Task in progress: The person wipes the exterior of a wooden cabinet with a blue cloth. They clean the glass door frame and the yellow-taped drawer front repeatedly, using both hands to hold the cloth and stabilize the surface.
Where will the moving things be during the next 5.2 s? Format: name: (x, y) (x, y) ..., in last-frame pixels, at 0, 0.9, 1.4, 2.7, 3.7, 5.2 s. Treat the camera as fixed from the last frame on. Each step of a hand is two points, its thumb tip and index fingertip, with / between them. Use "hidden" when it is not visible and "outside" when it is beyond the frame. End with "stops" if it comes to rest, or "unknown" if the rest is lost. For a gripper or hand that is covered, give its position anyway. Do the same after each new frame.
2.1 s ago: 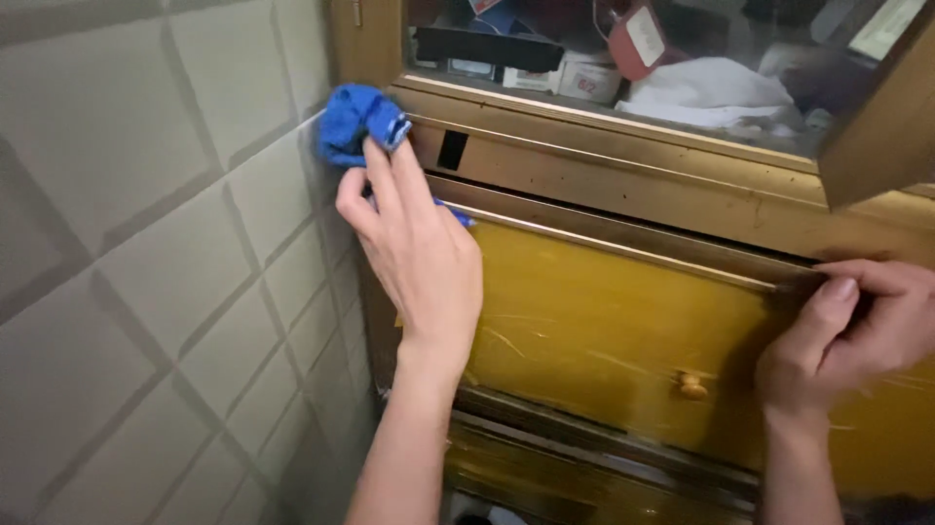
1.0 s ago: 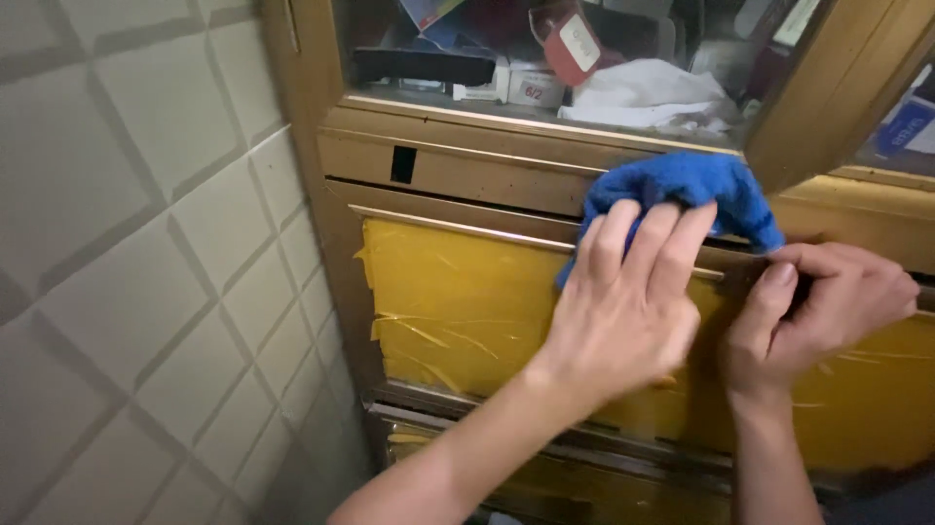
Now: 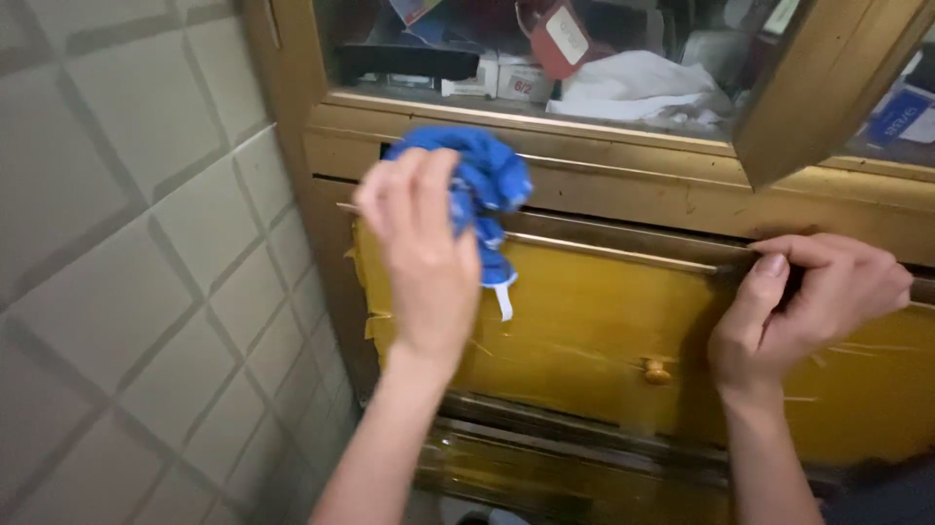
blue cloth: (467, 178) (371, 166) (634, 216) (358, 164) (370, 164) (619, 400)
left hand: (464, 219)/(468, 161) (373, 202)/(366, 151) (595, 225)/(620, 201) (346, 181)/(344, 146) (367, 182)/(370, 155) (551, 294)/(547, 325)
right hand: (786, 256)/(760, 251) (787, 257)/(763, 249) (783, 262)/(760, 250) (785, 259)/(760, 249) (789, 256)/(754, 251) (689, 462)/(682, 433)

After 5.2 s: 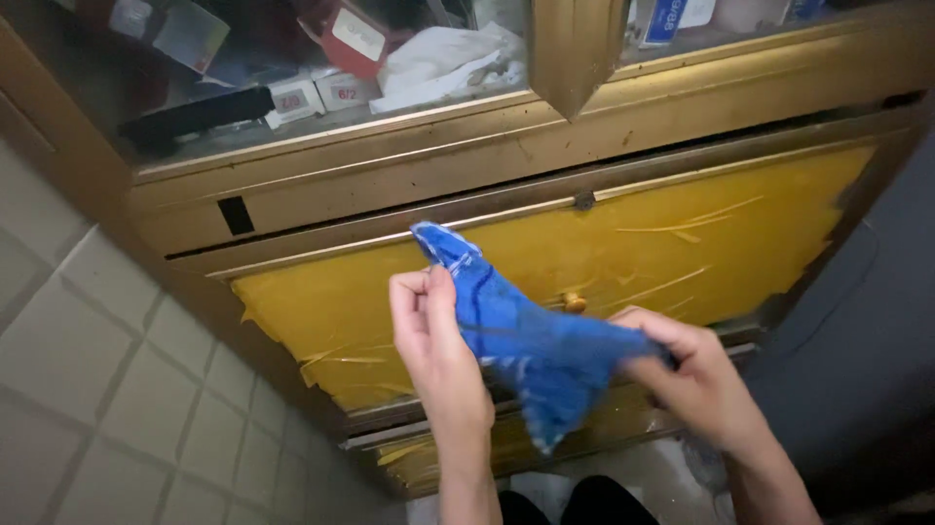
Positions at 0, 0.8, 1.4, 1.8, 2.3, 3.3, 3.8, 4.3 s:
blue cloth: (535, 340) (630, 334) (679, 226) (513, 167) (507, 175) (774, 137) (630, 150) (850, 103)
left hand: (437, 274)/(445, 303) (569, 321)/(571, 324) (483, 245)/(459, 211) (449, 222)/(391, 175) (452, 226)/(391, 179) stops
right hand: (612, 365)/(601, 343) (711, 283)/(655, 291) (660, 230)/(691, 179) (526, 193)/(508, 168) (527, 200)/(501, 176) (778, 153)/(760, 115) (656, 177)/(625, 151) (826, 143)/(832, 96)

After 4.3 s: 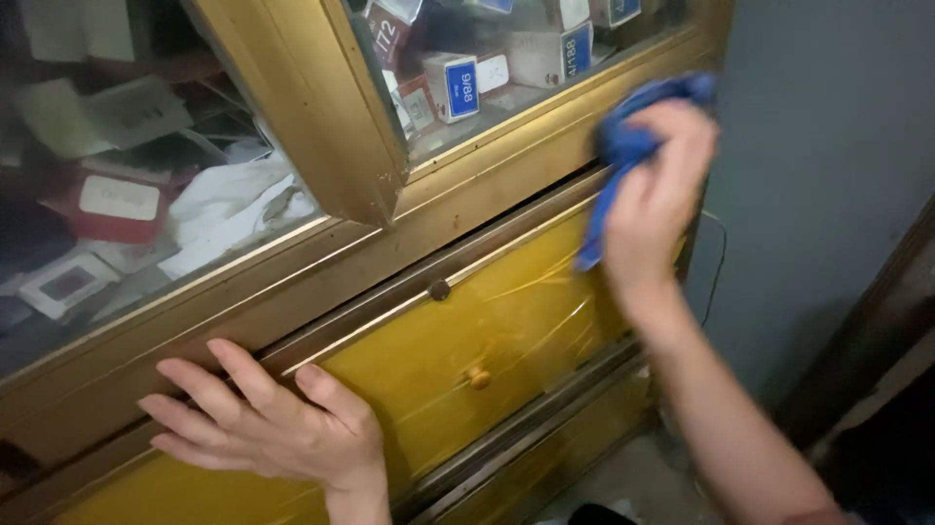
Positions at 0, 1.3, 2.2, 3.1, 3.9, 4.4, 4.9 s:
blue cloth: (637, 139) (685, 85) (566, 150) (529, 183) (494, 216) (694, 160) (499, 248)
right hand: (634, 175)/(620, 137) (678, 109)/(680, 64) (570, 164)/(560, 126) (548, 204)/(539, 168) (511, 242)/(491, 209) (673, 191)/(699, 147) (522, 268)/(496, 246)

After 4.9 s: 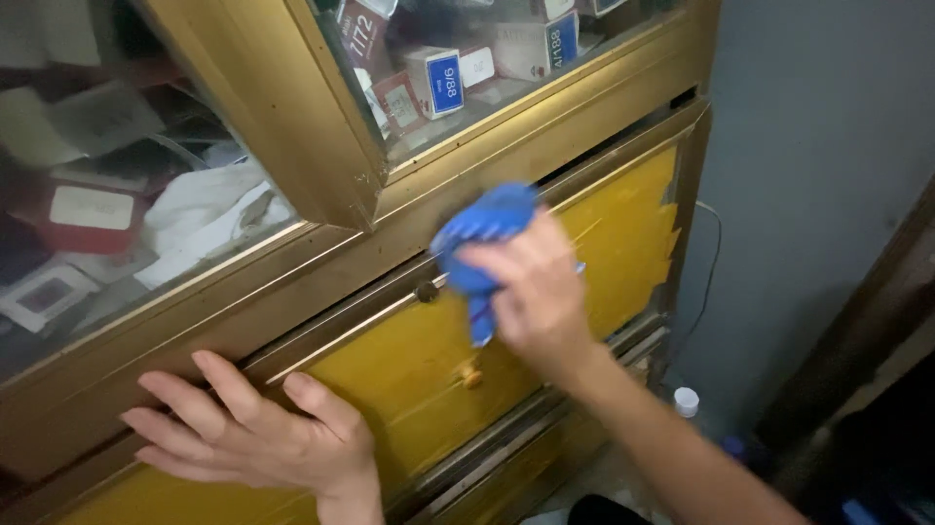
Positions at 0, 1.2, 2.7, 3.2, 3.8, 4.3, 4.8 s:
blue cloth: (484, 245) (654, 103) (417, 221) (659, 103) (447, 208) (656, 106) (458, 203)
left hand: (290, 383)/(194, 357) (291, 382)/(197, 357) (286, 388)/(200, 360) (285, 386)/(204, 358) (284, 386)/(204, 360) (283, 388)/(203, 360) (282, 389)/(220, 369)
right hand: (508, 265)/(480, 243) (635, 136)/(656, 65) (421, 264)/(401, 207) (625, 131)/(647, 63) (437, 262)/(432, 191) (625, 132)/(660, 54) (458, 249)/(457, 180)

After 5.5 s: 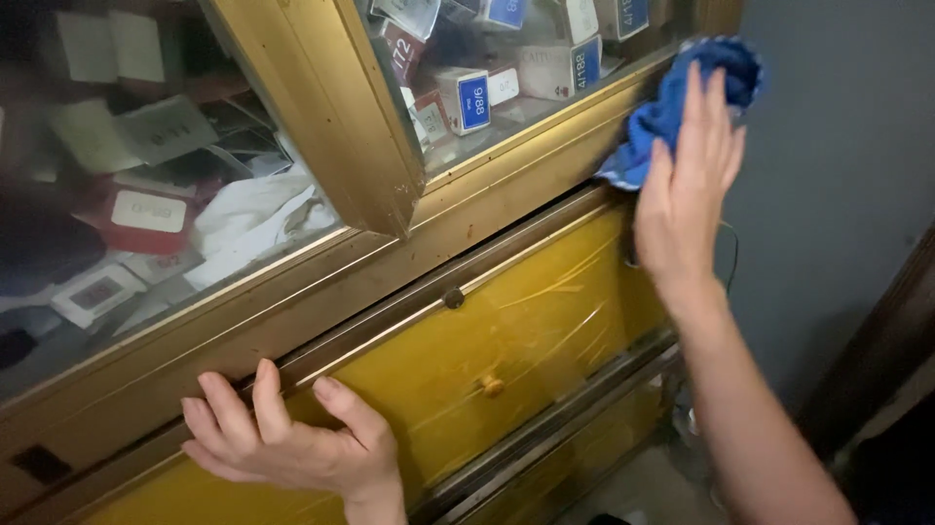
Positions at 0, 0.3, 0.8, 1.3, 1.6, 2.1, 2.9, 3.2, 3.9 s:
blue cloth: (687, 108) (501, 198) (649, 137) (559, 174) (485, 219) (681, 112) (584, 163) (697, 107) (499, 235)
left hand: (313, 388)/(263, 367) (310, 390)/(261, 369) (306, 395)/(264, 369) (299, 399)/(262, 371) (301, 396)/(262, 368) (300, 399)/(261, 370) (291, 410)/(262, 373) (292, 411)/(264, 371) (297, 416)/(261, 378)
right hand: (655, 144)/(687, 76) (515, 241)/(500, 181) (630, 165)/(643, 97) (552, 220)/(565, 147) (487, 266)/(481, 200) (661, 147)/(681, 73) (579, 206)/(576, 131) (680, 139)/(705, 68) (517, 274)/(502, 215)

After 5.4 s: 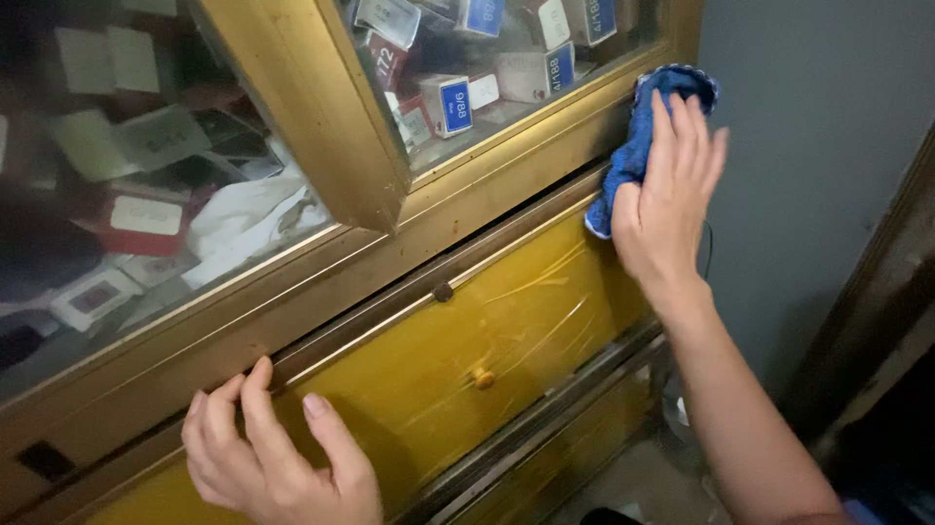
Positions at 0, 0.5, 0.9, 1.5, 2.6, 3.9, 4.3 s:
blue cloth: (652, 143) (477, 241) (485, 240) (655, 138) (642, 135) (645, 119) (608, 125)
left hand: (303, 397)/(263, 365) (298, 400)/(260, 367) (301, 398)/(263, 365) (303, 400)/(264, 365) (251, 354)/(150, 328) (242, 364)/(136, 321) (242, 365)/(135, 327)
right hand: (636, 185)/(650, 100) (498, 280)/(471, 220) (497, 277)/(473, 225) (648, 181)/(652, 99) (638, 168)/(630, 96) (641, 153)/(640, 72) (599, 174)/(598, 86)

